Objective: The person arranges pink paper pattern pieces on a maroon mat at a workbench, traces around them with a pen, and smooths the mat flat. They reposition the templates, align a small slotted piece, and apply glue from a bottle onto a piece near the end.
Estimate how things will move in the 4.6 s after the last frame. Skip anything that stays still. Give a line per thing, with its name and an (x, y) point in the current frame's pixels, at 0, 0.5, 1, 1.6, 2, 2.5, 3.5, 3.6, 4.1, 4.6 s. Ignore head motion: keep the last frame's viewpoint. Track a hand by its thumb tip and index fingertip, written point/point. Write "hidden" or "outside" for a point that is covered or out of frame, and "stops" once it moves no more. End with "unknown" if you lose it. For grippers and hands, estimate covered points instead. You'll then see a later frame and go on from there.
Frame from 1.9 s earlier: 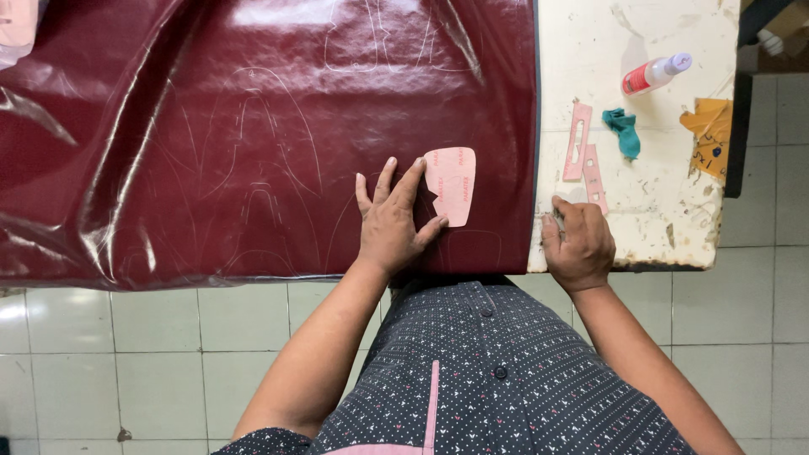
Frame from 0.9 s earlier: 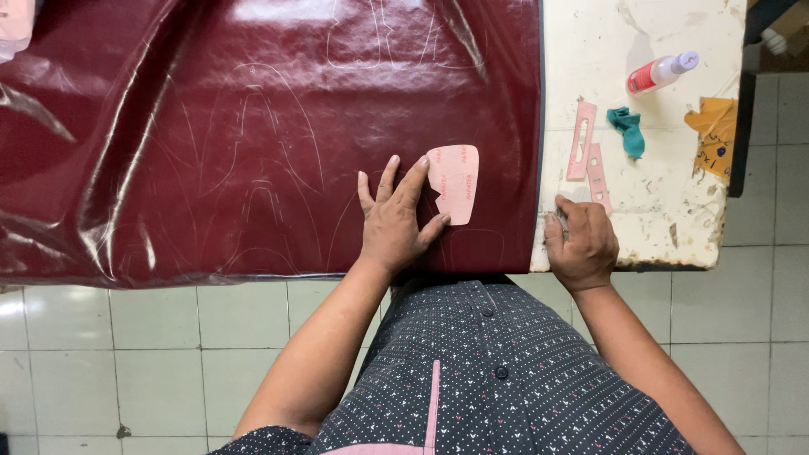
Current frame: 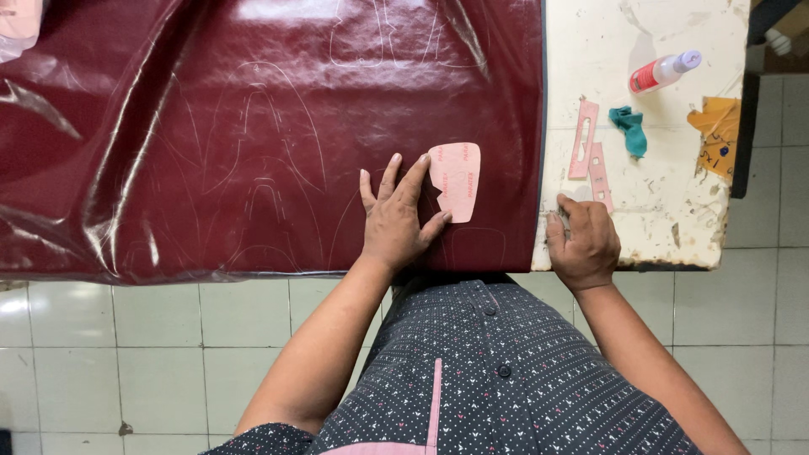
pink strip with two holes: (599, 176) (599, 176) (599, 176) (597, 175) (597, 176) (597, 177) (517, 187) (508, 186) (507, 187) (496, 174)
left hand: (449, 216)/(424, 156) (448, 217)/(439, 173) (449, 218)/(439, 175) (449, 216)/(438, 175) (451, 217)/(431, 168) (449, 219)/(436, 175) stops
right hand: (551, 218)/(562, 199) (551, 218)/(561, 199) (551, 219)/(562, 200) (585, 198)/(607, 188) (585, 198)/(605, 196) (584, 198)/(604, 195) (530, 203)/(532, 198) (515, 200)/(522, 195) (510, 207)/(514, 190) (529, 192)/(533, 178)

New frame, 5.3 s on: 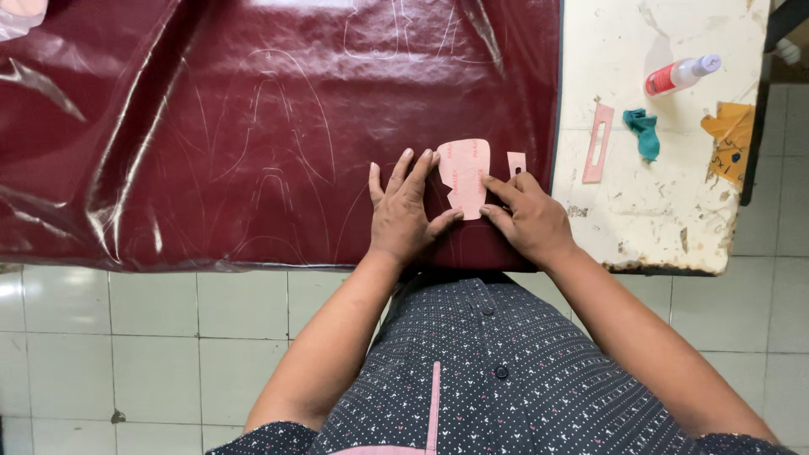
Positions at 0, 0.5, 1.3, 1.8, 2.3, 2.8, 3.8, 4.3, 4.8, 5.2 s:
large notched pink pattern piece: (465, 178) (466, 178) (466, 178) (467, 170) (471, 158) (470, 156) (470, 162) (479, 169) stops
pink strip with two holes: (517, 167) (517, 167) (517, 167) (517, 160) (489, 167) stops
thin yellow tracing pen: hidden hidden hidden hidden hidden hidden hidden (503, 142) (496, 213) (487, 217)
left hand: (460, 213)/(429, 153) (459, 215)/(426, 154) (459, 214)/(437, 158) (458, 209)/(459, 179) (488, 221)/(478, 220) (487, 232)/(480, 227) (485, 211)/(478, 184) (469, 203)/(474, 187) (463, 203)/(466, 195) (451, 196)/(466, 194)
right hand: (484, 211)/(485, 178) (484, 212)/(493, 173) (483, 214)/(493, 174) (516, 165)/(507, 159) (451, 188)/(460, 186) (453, 183)/(458, 179) (453, 131)/(461, 127) (510, 143)/(517, 145) (502, 217)/(508, 214) (493, 221)/(500, 218)

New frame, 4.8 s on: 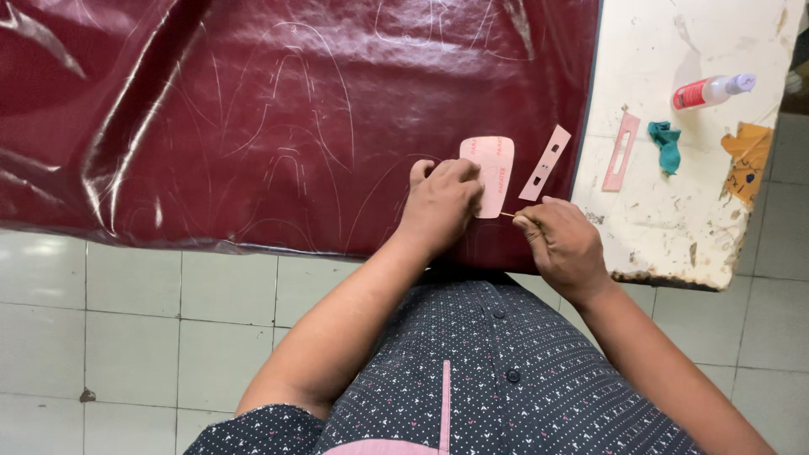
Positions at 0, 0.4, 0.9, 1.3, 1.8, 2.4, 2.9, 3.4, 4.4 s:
large notched pink pattern piece: (490, 174) (489, 173) (485, 170) (478, 168) (506, 173) (524, 176) (475, 141) (430, 128) (425, 130)
pink strip with two holes: (545, 163) (545, 163) (545, 163) (542, 165) (610, 188) (620, 210) (639, 205) (645, 219) (645, 219)
pink strip with long slot: (621, 152) (621, 152) (621, 152) (621, 152) (621, 152) (621, 152) (621, 152) (620, 166) (537, 195)
thin yellow tracing pen: (509, 215) (501, 219) (474, 211) hidden hidden hidden hidden hidden hidden
left hand: (475, 202)/(478, 195) (463, 194)/(478, 194) (463, 195)/(472, 192) (496, 224)/(482, 176) (474, 208)/(493, 193) (484, 172)/(485, 148) (470, 186)/(472, 154) (436, 181)/(437, 145) (496, 220)/(502, 193)
right hand: (516, 219)/(522, 217) (507, 223)/(513, 221) (482, 216)/(487, 215) (549, 189)/(544, 173) (569, 222)/(573, 202) (508, 219)/(534, 176) (590, 221)/(610, 201) (610, 206)/(635, 194) (525, 206)/(536, 199)

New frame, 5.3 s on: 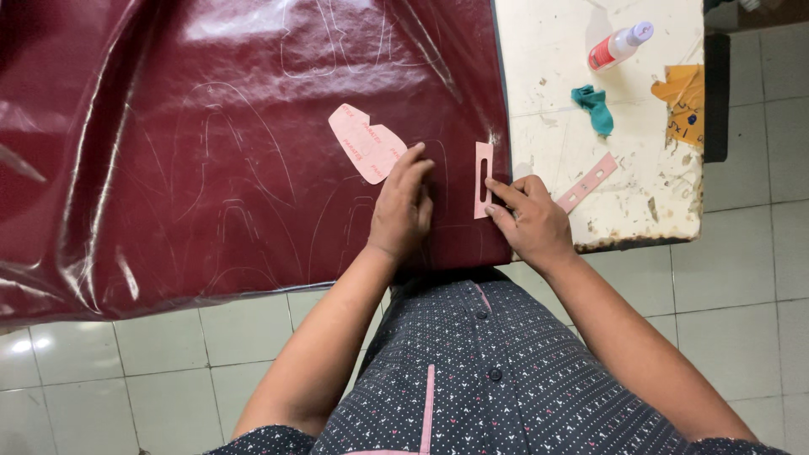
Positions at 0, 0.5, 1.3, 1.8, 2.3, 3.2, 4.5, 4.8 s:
pink strip with long slot: (483, 179) (461, 179) (460, 179) (460, 178) stops
left hand: (423, 191)/(430, 162) (456, 208)/(452, 176) (455, 207)/(455, 178) (455, 207)/(454, 175) (456, 206)/(455, 178) (456, 206)/(454, 178) (457, 210)/(461, 192) (475, 210)/(464, 178)
right hand: (490, 210)/(490, 184) (474, 209)/(468, 181) (479, 212)/(474, 183) (477, 212)/(473, 181) (476, 214)/(473, 181) (476, 214)/(472, 182) (486, 204)/(478, 179) (497, 156)/(497, 151)

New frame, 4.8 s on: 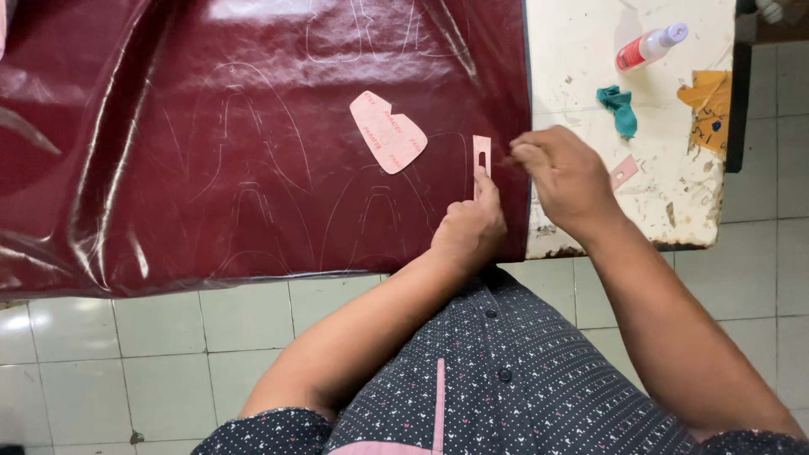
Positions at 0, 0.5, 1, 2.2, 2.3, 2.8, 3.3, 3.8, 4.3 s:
pink strip with long slot: (482, 168) (483, 150) (483, 163) (482, 173) (483, 173) (483, 173) (482, 173) (482, 174) (489, 181)
thin yellow tracing pen: (504, 161) hidden hidden (496, 212) (490, 212) (486, 193) (487, 196) (484, 153) hidden
left hand: (490, 208)/(480, 175) (493, 213)/(485, 189) (481, 200)/(478, 192) (472, 199)/(473, 197) (472, 200)/(474, 194) (470, 208)/(475, 186) (477, 201)/(481, 159) (475, 210)/(473, 145) (482, 216)/(482, 156)
right hand: (521, 153)/(520, 149) (476, 166)/(481, 167) (482, 128)/(484, 124) (503, 216)/(507, 211) (498, 218)/(502, 212) (489, 192)/(494, 189) (496, 196)/(501, 195) (490, 154)/(494, 154) (541, 194)/(534, 183)

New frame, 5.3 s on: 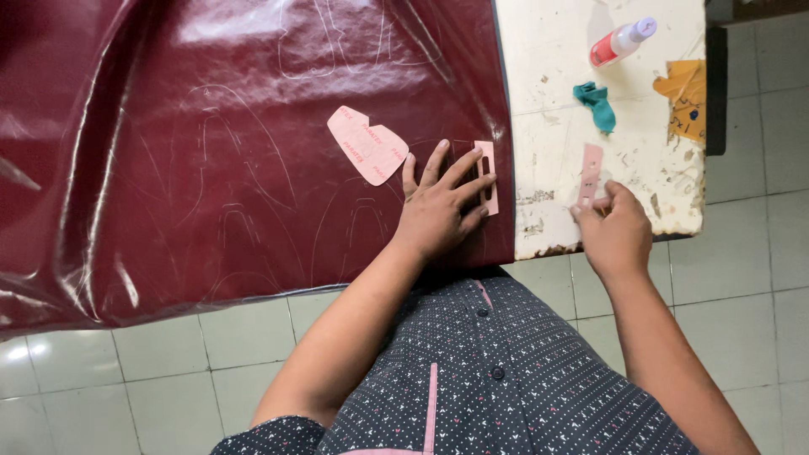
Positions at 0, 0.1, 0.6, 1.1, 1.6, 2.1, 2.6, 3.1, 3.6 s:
pink strip with two holes: (589, 177) (588, 179) (571, 179) (489, 184) (485, 179) (486, 181) (485, 166) stops
pink strip with long slot: (488, 178) (478, 178) (434, 199) hidden hidden hidden (464, 194) (421, 178) (392, 193)
thin yellow tracing pen: hidden hidden hidden hidden (518, 212) (518, 214) (542, 204) (566, 194) (566, 194)
crumpled teal cloth: (595, 106) (595, 106) (595, 106) (595, 106) (595, 106) (595, 106) (595, 106) (587, 98) (623, 136)
left hand: (483, 211)/(489, 180) (474, 208)/(479, 179) (445, 214)/(442, 193) (483, 207)/(481, 165) (479, 204)/(477, 160) (459, 198)/(476, 160) (450, 204)/(460, 176) (428, 211)/(419, 179) (540, 141)/(541, 86)
right hand: (576, 210)/(611, 186) (580, 213)/(607, 196) (579, 206)/(595, 198) (500, 199)/(501, 193) (500, 212)/(493, 188) (498, 214)/(493, 187) (542, 184)/(537, 164) (582, 124)/(607, 102) (618, 125)/(623, 125)

